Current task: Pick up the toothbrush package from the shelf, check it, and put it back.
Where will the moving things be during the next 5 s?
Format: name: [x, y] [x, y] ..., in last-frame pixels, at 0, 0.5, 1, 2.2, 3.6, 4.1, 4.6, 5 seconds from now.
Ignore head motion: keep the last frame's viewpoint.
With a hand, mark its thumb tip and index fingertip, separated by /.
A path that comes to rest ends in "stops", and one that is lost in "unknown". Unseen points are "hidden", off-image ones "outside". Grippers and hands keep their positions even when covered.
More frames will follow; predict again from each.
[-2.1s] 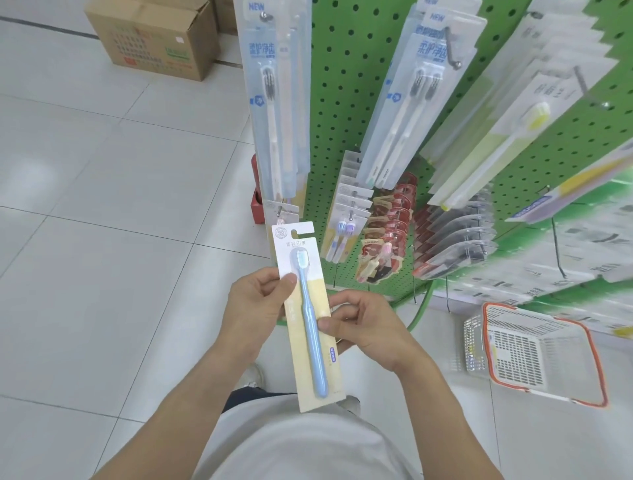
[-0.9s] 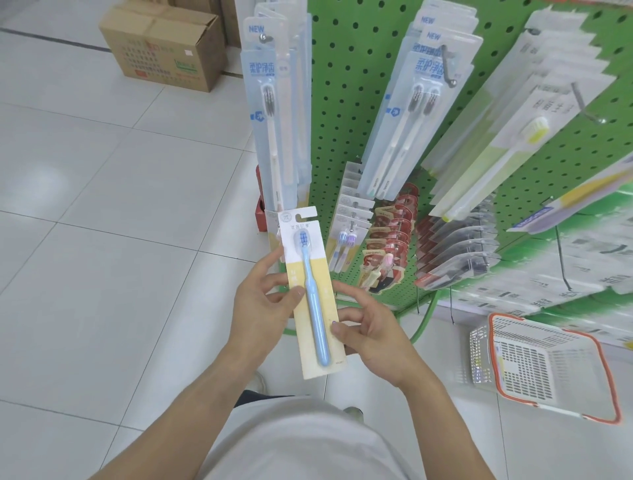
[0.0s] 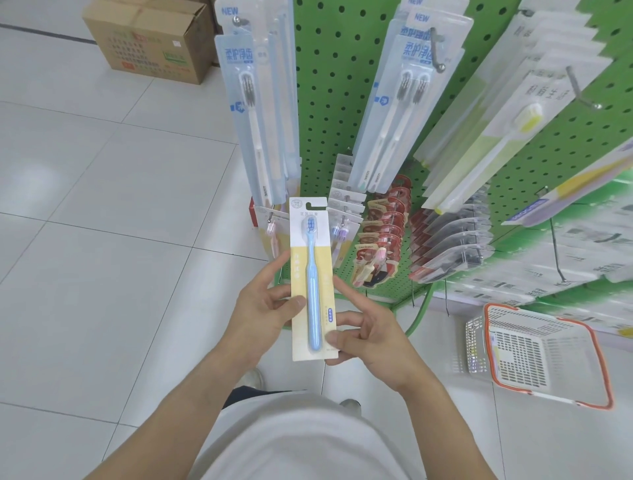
blue toothbrush in yellow-white package: [313, 280] [309, 301] [305, 306] [298, 322] [286, 304] [273, 290] [267, 280] [272, 259]
left hand: [305, 298]/[295, 249] [303, 289]/[297, 264] [293, 280]/[275, 270] [272, 283]/[272, 274] [295, 285]/[276, 259] [257, 251]/[263, 248] [258, 237]/[261, 238] [262, 232]/[261, 231]
right hand: [327, 337]/[331, 278] [340, 353]/[332, 298] [333, 359]/[324, 333] [346, 369]/[341, 331] [304, 333]/[297, 337] [284, 299]/[298, 324] [278, 287]/[284, 305] [277, 270]/[282, 272]

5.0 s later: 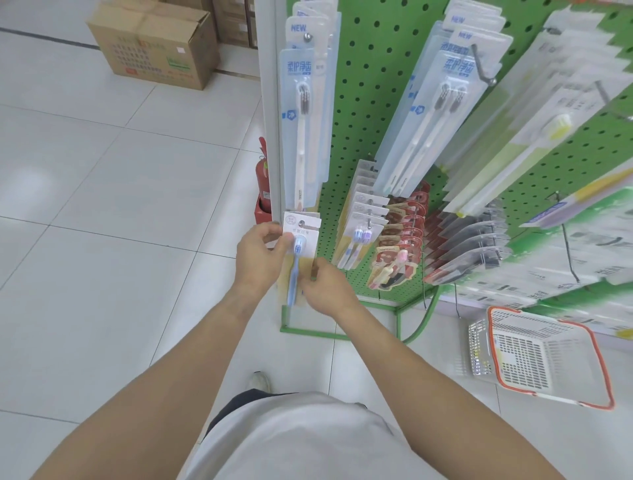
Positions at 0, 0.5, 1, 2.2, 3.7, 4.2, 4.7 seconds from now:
blue toothbrush in yellow-white package: [297, 261] [297, 248] [292, 244] [286, 238] [288, 238] [300, 230] [300, 230]
purple toothbrush in yellow-white package: hidden hidden hidden [291, 186] [234, 240] [292, 317] [321, 322]
left hand: [287, 234]/[286, 234] [288, 229]/[288, 229] [288, 229]/[282, 219] [284, 189]/[285, 192] [227, 214]/[227, 216] [265, 274]/[271, 274] [294, 278]/[309, 285]
right hand: [302, 271]/[305, 274] [310, 231]/[311, 209] [307, 218]/[314, 211] [307, 227]/[318, 225] [312, 228]/[318, 231] [297, 309]/[294, 315] [331, 354]/[321, 337]

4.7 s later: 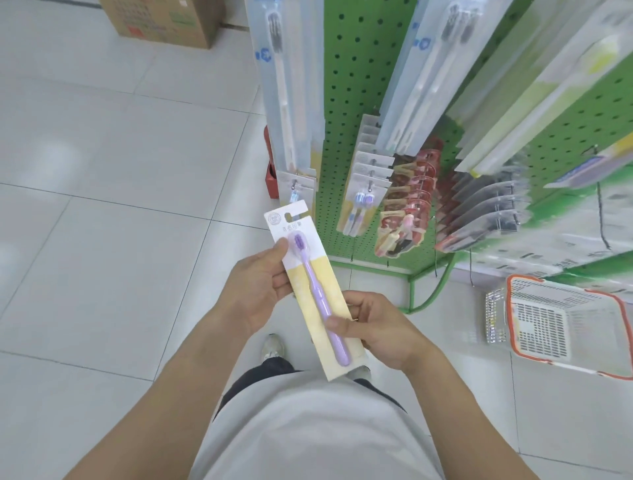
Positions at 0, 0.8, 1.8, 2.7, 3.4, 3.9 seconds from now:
purple toothbrush in yellow-white package: [315, 290] [322, 286] [338, 294] [341, 291] [325, 280] [318, 282]
left hand: [288, 245]/[305, 252] [298, 262]/[297, 254] [306, 249]/[318, 232] [322, 263]/[319, 241] [315, 265]/[295, 245] [326, 290]/[316, 269]
right hand: [324, 322]/[315, 305] [358, 343]/[345, 315] [354, 292]/[359, 285] [362, 296]/[368, 292] [358, 310]/[359, 296] [368, 322]/[359, 322]

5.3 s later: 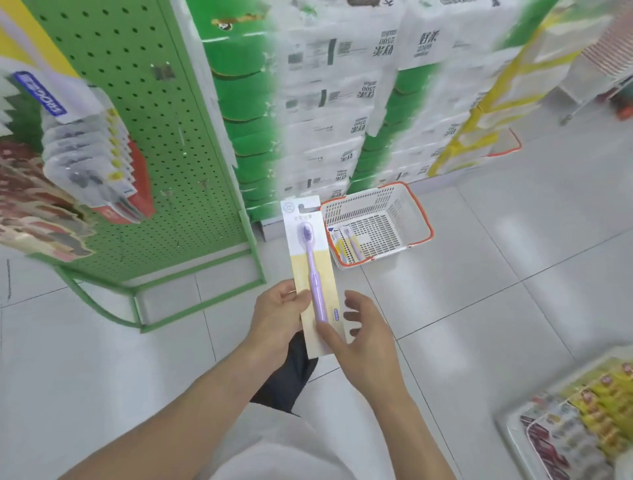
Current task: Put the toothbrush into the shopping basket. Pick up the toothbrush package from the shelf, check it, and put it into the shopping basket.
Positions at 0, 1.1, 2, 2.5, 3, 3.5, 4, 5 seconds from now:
purple toothbrush in yellow-white package: [314, 277] [386, 223] [361, 237] [362, 238] [362, 238] [362, 238] hidden hidden
left hand: [307, 296]/[316, 288] [386, 228]/[382, 226] [354, 252]/[357, 252] [373, 241]/[377, 246] [350, 270]/[356, 269] [206, 318]/[215, 319] outside outside
right hand: [319, 323]/[336, 298] [394, 232]/[393, 226] [374, 246]/[371, 242] [397, 226]/[394, 229] [394, 251]/[395, 255] [244, 281]/[242, 283] [56, 318]/[59, 317] outside

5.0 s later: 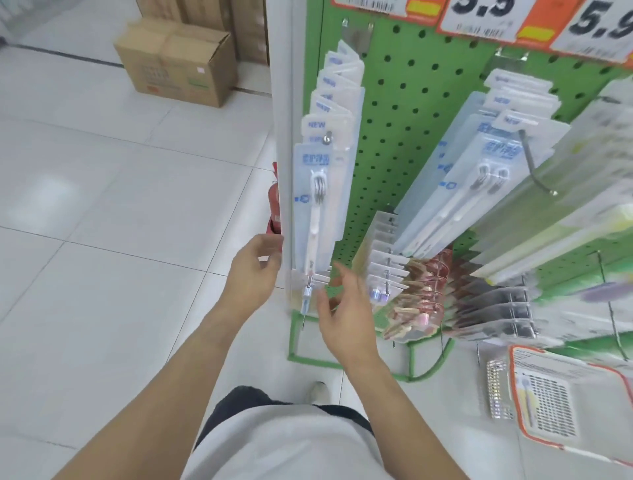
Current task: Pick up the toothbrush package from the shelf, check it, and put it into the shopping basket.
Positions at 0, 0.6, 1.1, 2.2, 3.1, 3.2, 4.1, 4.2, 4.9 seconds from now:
yellow toothbrush in yellow-white package: hidden [303, 247] [283, 255] [246, 244] [278, 255] [277, 256] [249, 355] [251, 368] [311, 452]
left hand: [271, 254]/[283, 242] [306, 230]/[303, 231] [297, 224]/[297, 224] [293, 219]/[300, 221] [279, 224]/[287, 225] [271, 223]/[279, 220] [233, 295]/[238, 294] [238, 307]/[248, 309] [291, 412]/[300, 408]
right hand: [320, 287]/[332, 261] [319, 281]/[318, 283] [320, 278]/[318, 284] [318, 274]/[320, 275] [317, 271]/[320, 279] [316, 271]/[321, 278] [256, 349]/[259, 348] [256, 359]/[259, 363] outside/[316, 478]

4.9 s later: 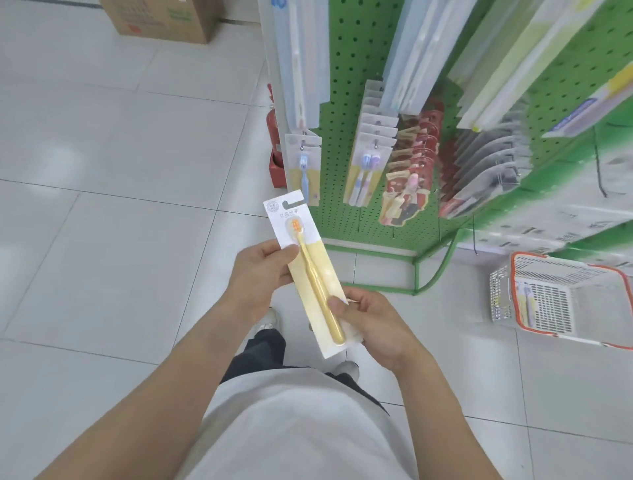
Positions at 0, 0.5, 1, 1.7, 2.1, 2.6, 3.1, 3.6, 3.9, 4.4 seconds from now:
yellow toothbrush in yellow-white package: [313, 274] [333, 293] [379, 287] [365, 253] [367, 259] [351, 265] [345, 268] [346, 245] [349, 245] [371, 248]
left hand: [294, 251]/[302, 250] [312, 272]/[317, 268] [366, 259]/[368, 252] [343, 223]/[351, 190] [348, 207]/[355, 192] [341, 209]/[344, 195] [332, 214]/[335, 201] [339, 221]/[327, 187] [347, 238]/[346, 225] [374, 246]/[375, 238]
right hand: [327, 298]/[319, 300] [377, 337]/[363, 344] [384, 311]/[379, 299] [367, 265]/[368, 246] [371, 275]/[384, 233] [359, 280]/[364, 235] [358, 285]/[365, 248] [374, 287]/[371, 253] [387, 275]/[381, 252] [414, 311]/[413, 279]

